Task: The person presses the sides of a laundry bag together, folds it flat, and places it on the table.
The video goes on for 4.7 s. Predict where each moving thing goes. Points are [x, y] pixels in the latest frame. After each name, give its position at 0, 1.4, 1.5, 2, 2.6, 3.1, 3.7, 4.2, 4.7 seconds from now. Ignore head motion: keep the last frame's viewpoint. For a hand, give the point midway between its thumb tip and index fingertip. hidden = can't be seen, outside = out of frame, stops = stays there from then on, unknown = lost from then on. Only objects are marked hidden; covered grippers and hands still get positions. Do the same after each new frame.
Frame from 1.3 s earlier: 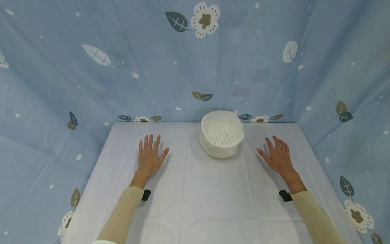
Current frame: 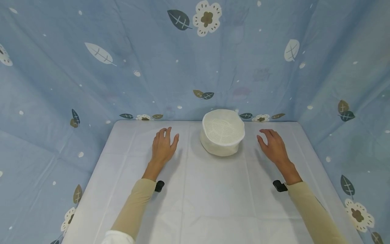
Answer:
white mesh laundry bag: [223, 132] [223, 132] [222, 132] [222, 132] [223, 137] [223, 142] [222, 151] [221, 157] [220, 164]
left hand: [172, 132] [201, 123] [203, 124] [203, 125] [202, 129] [201, 135] [199, 144] [198, 152] [195, 160]
right hand: [260, 135] [242, 123] [241, 123] [241, 125] [243, 129] [243, 135] [243, 142] [242, 150] [241, 156]

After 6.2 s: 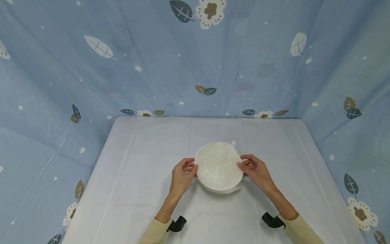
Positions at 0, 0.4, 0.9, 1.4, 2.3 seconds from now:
left hand: [195, 164] [195, 166] [195, 168] [195, 169] [206, 174]
right hand: [238, 163] [236, 165] [235, 167] [234, 168] [226, 173]

